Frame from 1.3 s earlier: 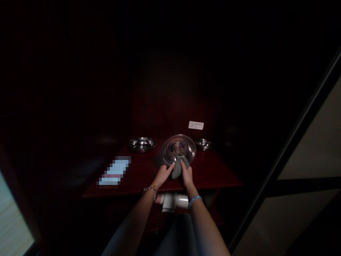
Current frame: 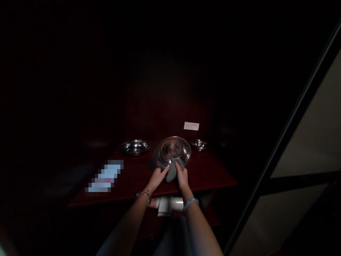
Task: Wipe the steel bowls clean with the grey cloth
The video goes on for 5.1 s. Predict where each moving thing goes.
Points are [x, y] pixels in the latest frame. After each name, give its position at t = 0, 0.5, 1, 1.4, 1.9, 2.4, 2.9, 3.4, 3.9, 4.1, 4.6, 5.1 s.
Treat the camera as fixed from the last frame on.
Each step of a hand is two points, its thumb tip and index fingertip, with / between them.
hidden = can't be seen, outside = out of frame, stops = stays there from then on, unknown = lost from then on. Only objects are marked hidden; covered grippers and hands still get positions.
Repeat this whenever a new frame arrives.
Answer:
left hand: [172, 165]/[171, 171] [171, 165]/[170, 171] [163, 160]/[165, 169] [171, 165]/[172, 164] [159, 160]/[162, 161] [168, 164]/[166, 161] [160, 159]/[162, 161] [169, 165]/[169, 162] [161, 160]/[162, 157] [170, 165]/[169, 161] [168, 164]/[169, 165] [162, 160]/[163, 161]

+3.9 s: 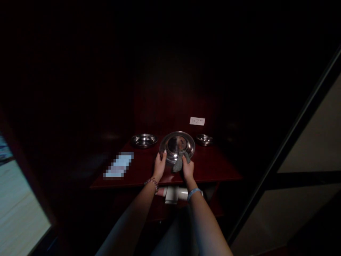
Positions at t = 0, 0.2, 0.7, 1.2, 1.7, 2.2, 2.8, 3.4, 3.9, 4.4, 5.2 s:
left hand: [167, 152]/[168, 150] [176, 157]/[175, 154] [174, 156]/[175, 158] [168, 153]/[170, 153] [176, 159]/[176, 155] [176, 158]/[174, 154] [173, 158]/[172, 151] [171, 153]/[174, 152] [177, 158]/[176, 151] [178, 159]/[178, 155] [167, 151]/[168, 148]

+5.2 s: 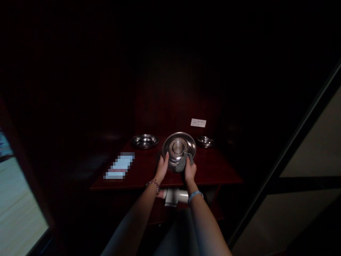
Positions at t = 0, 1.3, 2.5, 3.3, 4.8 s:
left hand: [168, 153]/[169, 150] [176, 158]/[175, 157] [161, 152]/[165, 150] [158, 151]/[164, 151] [175, 159]/[173, 153]

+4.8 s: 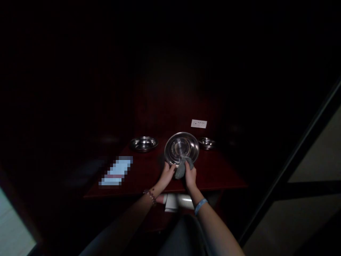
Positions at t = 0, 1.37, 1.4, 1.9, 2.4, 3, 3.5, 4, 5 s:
large steel bowl: [182, 149] [178, 154] [177, 154] [174, 157] [174, 158] [175, 157] [180, 153] [176, 154] [175, 156]
left hand: [176, 162]/[173, 156] [169, 161]/[170, 159] [168, 161]/[170, 159] [166, 163]/[167, 161] [166, 162]/[167, 161] [168, 158]/[168, 158] [174, 165]/[173, 162] [174, 165]/[174, 164] [165, 159]/[167, 163]

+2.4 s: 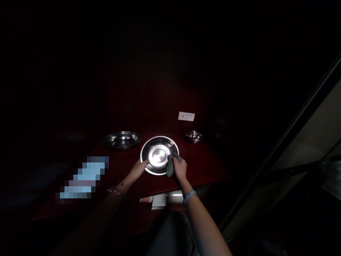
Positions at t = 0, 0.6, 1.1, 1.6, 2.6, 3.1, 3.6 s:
large steel bowl: [160, 155] [161, 154] [166, 150] [162, 151] [161, 153] stops
left hand: [150, 161]/[151, 159] [152, 156]/[153, 156] [160, 163]/[159, 160] [159, 164]/[159, 161] [149, 158]/[152, 161] [149, 159]/[151, 159] [148, 157]/[148, 154]

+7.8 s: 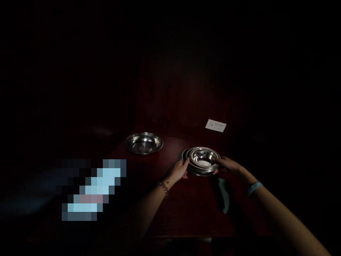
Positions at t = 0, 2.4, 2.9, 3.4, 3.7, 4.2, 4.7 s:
large steel bowl: [198, 164] [228, 164] stops
grey cloth: [224, 194] [214, 186] [215, 193] [215, 163] [187, 176] [191, 176] [193, 183]
large steel bowl: [144, 144] [144, 144] [147, 145] [175, 153] [181, 155] [180, 153] [189, 155]
stack of small steel bowls: [204, 159] [227, 160] stops
left hand: [189, 158]/[189, 166] [154, 150]/[156, 155] [151, 145]/[147, 149] [174, 167]/[168, 158] [175, 169]/[169, 159] [174, 168]/[168, 158] [180, 170]/[174, 158]
right hand: [212, 159]/[214, 165] [211, 191]/[215, 176] [225, 190]/[221, 182] [218, 168]/[214, 154] [188, 189]/[181, 185] [194, 176]/[192, 178] [197, 173]/[194, 177]

